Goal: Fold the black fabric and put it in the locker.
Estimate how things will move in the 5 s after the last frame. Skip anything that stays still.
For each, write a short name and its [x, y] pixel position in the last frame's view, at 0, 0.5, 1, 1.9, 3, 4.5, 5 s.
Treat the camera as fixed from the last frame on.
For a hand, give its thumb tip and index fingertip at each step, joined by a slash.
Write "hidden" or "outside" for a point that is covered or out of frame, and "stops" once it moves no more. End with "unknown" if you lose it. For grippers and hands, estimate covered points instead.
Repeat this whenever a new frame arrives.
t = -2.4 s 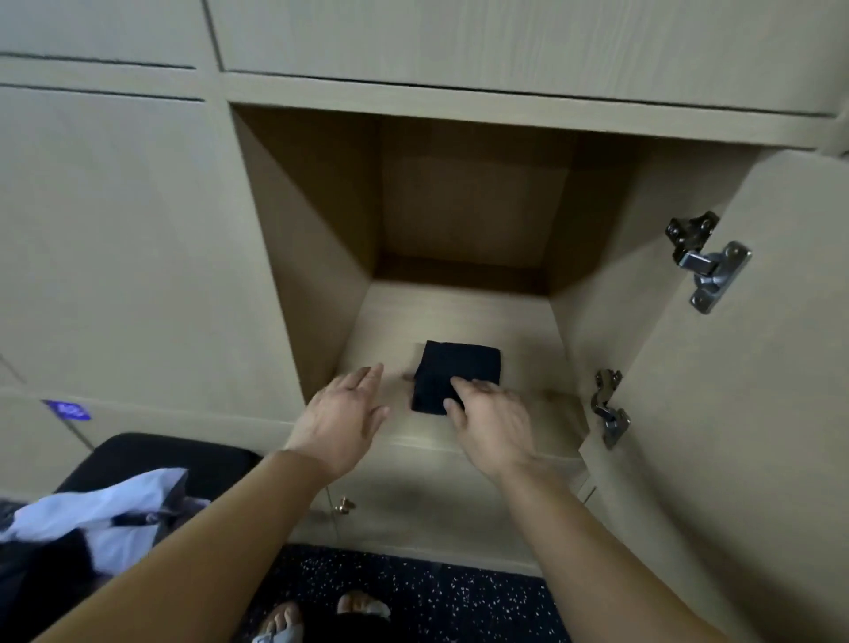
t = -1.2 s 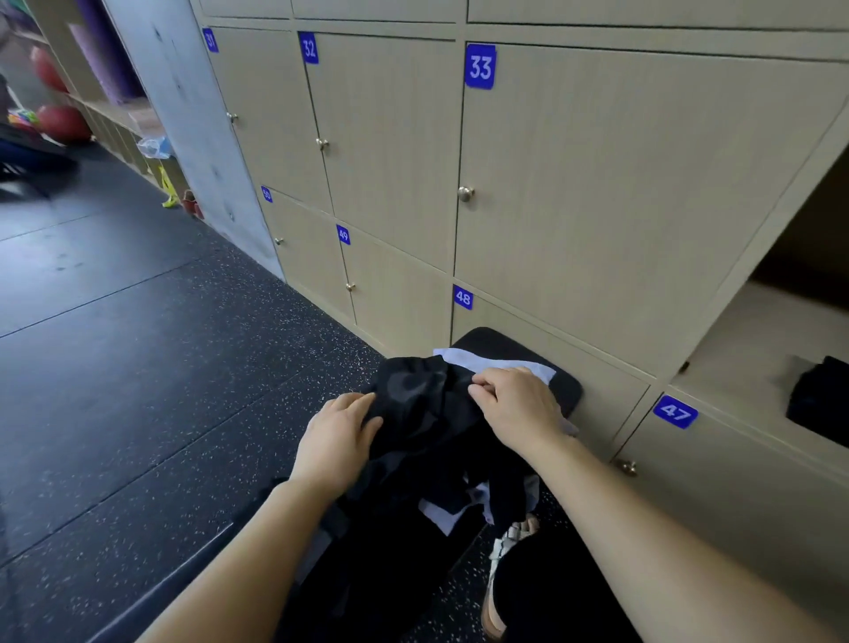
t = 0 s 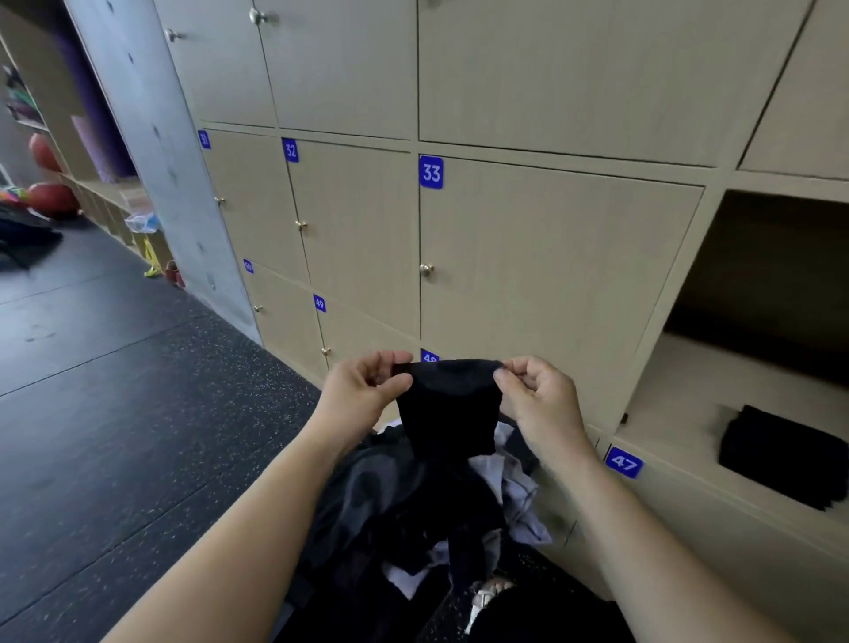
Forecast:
black fabric sleeve with gray ring: [448, 407] [542, 420] [610, 394] [696, 456] [722, 478] [747, 459] [740, 463]
left hand: [407, 379]/[414, 360] [575, 367]/[579, 371] [637, 414]/[625, 397] [748, 417]/[744, 407] [761, 413]/[762, 425] [773, 425]/[758, 399] [777, 426]/[766, 396]
right hand: [498, 375]/[493, 381] [561, 384]/[559, 363] [708, 363]/[702, 361] outside/[845, 480] outside/[846, 473] [840, 451]/[847, 468] [840, 441]/[846, 418]

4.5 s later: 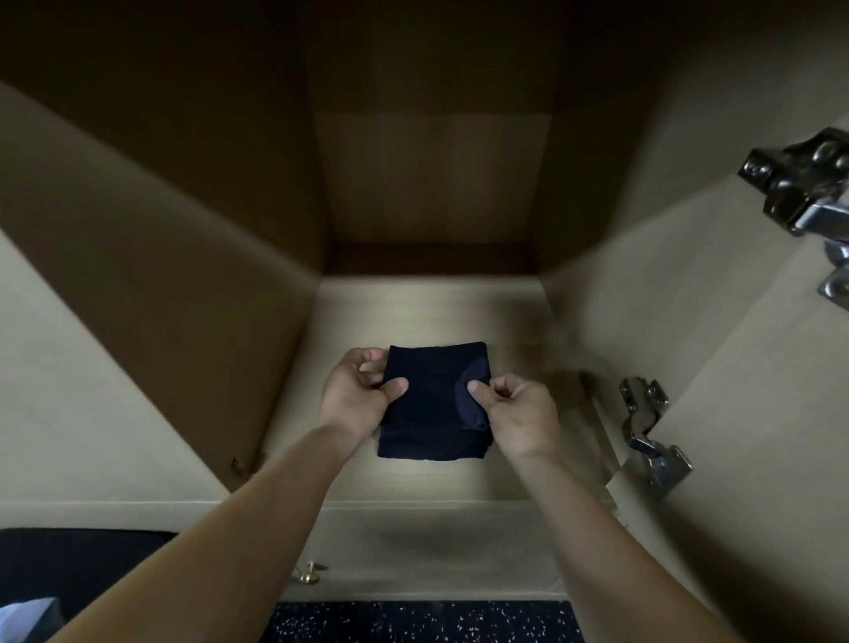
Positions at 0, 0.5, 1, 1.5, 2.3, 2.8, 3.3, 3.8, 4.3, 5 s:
black fabric sleeve with gray ring: [435, 390] [430, 398] [441, 406] [434, 393] [444, 370] stops
left hand: [406, 382]/[386, 354] [409, 382]/[393, 345] [422, 406]/[423, 360] [363, 431]/[371, 380] unknown
right hand: [470, 380]/[479, 400] [461, 376]/[464, 340] [461, 397]/[468, 362] [440, 401]/[442, 365] outside outside outside outside outside unknown

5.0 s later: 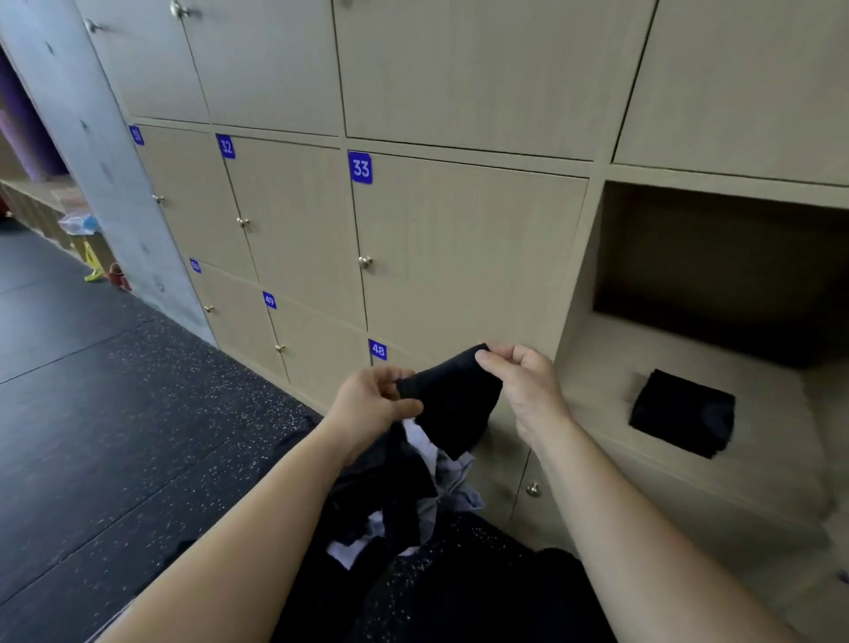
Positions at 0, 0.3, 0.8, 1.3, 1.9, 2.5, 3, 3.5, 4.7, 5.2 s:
black fabric sleeve with gray ring: [451, 400] [487, 399] [513, 405] [534, 401] [572, 414] [664, 424] [673, 411] [661, 420] [660, 426] [683, 407]
left hand: [418, 409]/[422, 386] [454, 360]/[450, 378] [501, 336]/[512, 370] [540, 398]/[527, 406] [564, 403]/[567, 406] [656, 399]/[669, 393] [675, 380]/[682, 374] [666, 388]/[673, 378] [672, 388]/[676, 365] [550, 402]/[547, 362]
right hand: [476, 354]/[484, 354] [529, 342]/[534, 353] [569, 346]/[594, 353] [586, 355]/[576, 373] [643, 406]/[666, 437] [735, 423]/[754, 406] [743, 407]/[752, 393] [729, 413]/[741, 399] [723, 401]/[728, 386] [614, 401]/[623, 384]

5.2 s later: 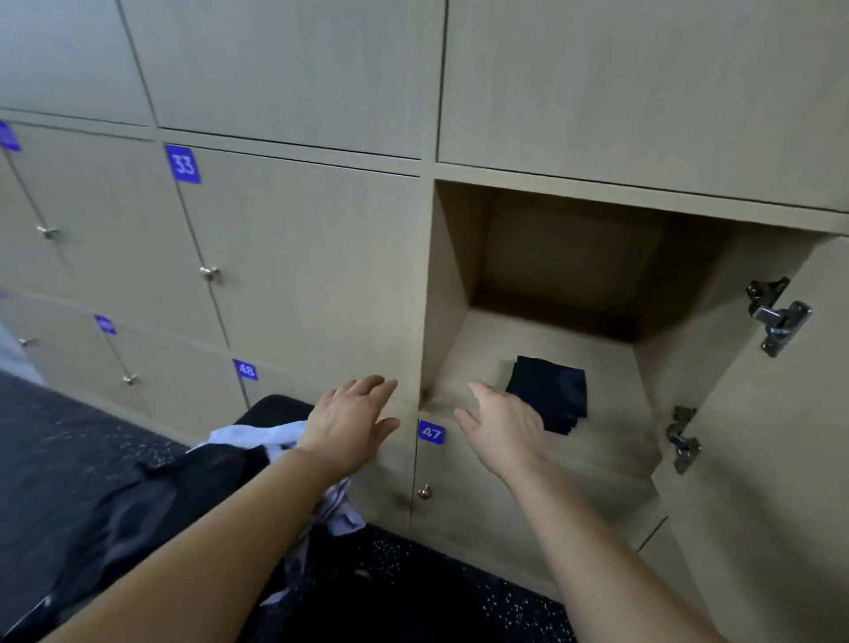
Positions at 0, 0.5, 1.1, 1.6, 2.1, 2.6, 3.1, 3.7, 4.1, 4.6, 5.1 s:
black fabric sleeve with gray ring: [157, 501] [157, 501] [131, 520] [129, 527] [140, 501] [215, 459] [264, 436] [272, 420] [302, 439] [330, 443] [358, 396]
left hand: [399, 411]/[396, 369] [122, 579]/[124, 521] [97, 576]/[95, 538] [88, 568]/[73, 580] [56, 518]/[43, 529] [146, 460]/[168, 426] [233, 410]/[251, 400] [234, 393]/[257, 390] [257, 408]/[266, 390] [287, 409]/[271, 424] [323, 380]/[339, 385]
right hand: [459, 400]/[469, 381] [239, 526]/[258, 509] [191, 475]/[203, 466] [141, 486]/[146, 494] [159, 429]/[168, 432] [228, 403]/[229, 380] [281, 383]/[279, 364] [306, 416]/[322, 387] [328, 410]/[335, 382] [344, 405]/[353, 399] [385, 378]/[412, 357]

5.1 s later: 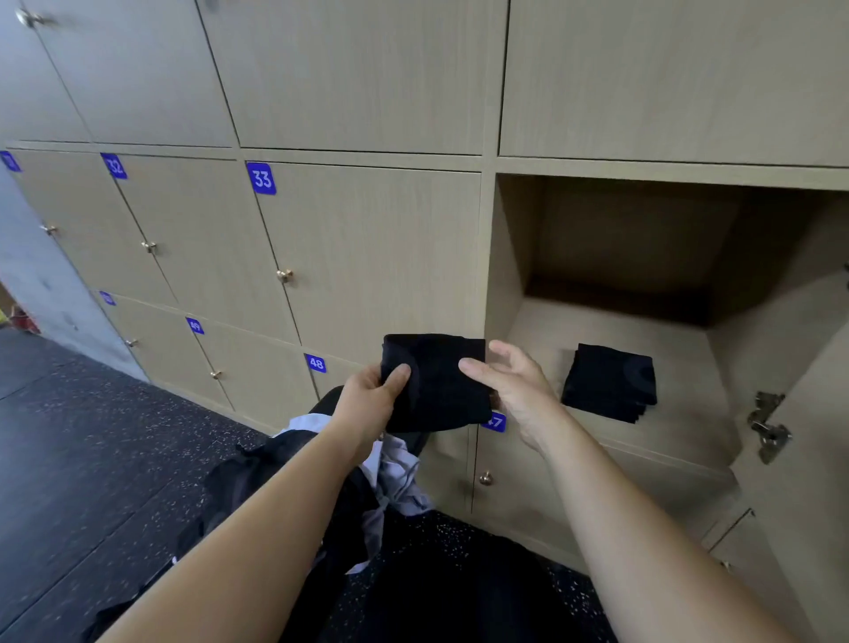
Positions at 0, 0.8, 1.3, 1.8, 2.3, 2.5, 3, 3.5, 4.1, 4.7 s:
black fabric sleeve with gray ring: [435, 382] [513, 377] [589, 380] [607, 372] [601, 389] [599, 389] [596, 400] [599, 394] [615, 373] [615, 373]
left hand: [403, 367]/[417, 371] [493, 387]/[487, 362] [575, 377]/[569, 347] [593, 349]/[583, 328] [586, 365]/[577, 343] [587, 365]/[579, 343] [606, 370]/[604, 347] [603, 361]/[598, 338] [493, 400]/[482, 369] [272, 513]/[262, 475]
right hand: [461, 364]/[483, 345] [559, 383]/[572, 389] [642, 373]/[644, 379] [654, 352]/[653, 359] [644, 373]/[644, 378] [644, 369]/[646, 371] [624, 372]/[632, 352] [630, 368]/[633, 354] [546, 389]/[556, 372] [360, 482]/[376, 473]

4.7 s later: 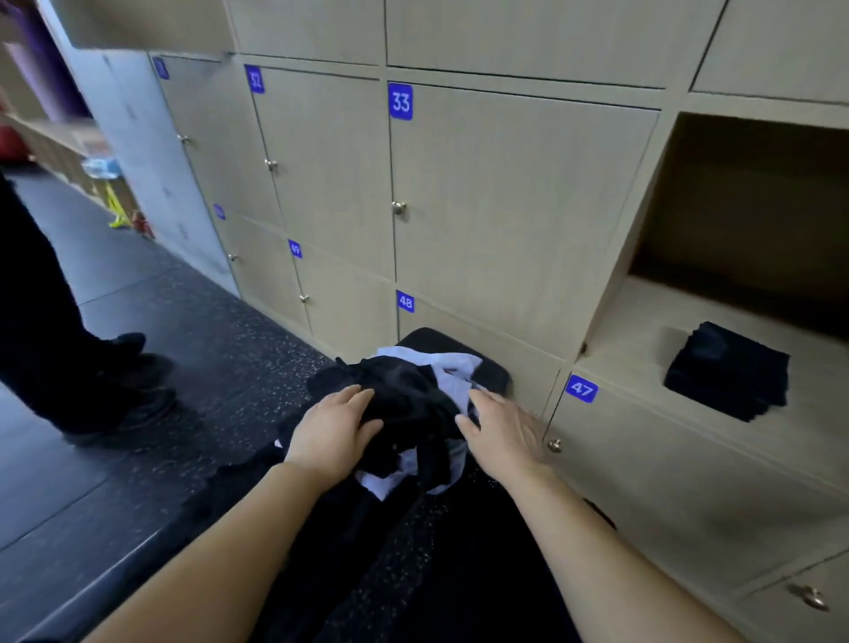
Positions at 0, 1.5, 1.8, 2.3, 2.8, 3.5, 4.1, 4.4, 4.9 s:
black fabric sleeve with gray ring: [395, 387] [379, 376] [390, 378] [431, 354] [511, 332] [613, 339] [673, 369] [686, 369] [721, 369]
left hand: [380, 418]/[370, 384] [357, 395]/[356, 382] [358, 393]/[358, 386] [379, 369]/[384, 374] [485, 304]/[490, 310] [655, 284]/[647, 298] [709, 298]/[703, 319] [715, 300]/[720, 321] [718, 350]/[717, 356]
right hand: [461, 409]/[474, 406] [394, 352]/[408, 372] [414, 368]/[411, 367] [445, 324]/[439, 320] [542, 292]/[540, 293] [669, 291]/[683, 298] [760, 331]/[770, 364] [762, 359]/[754, 351] [779, 375]/[780, 378]

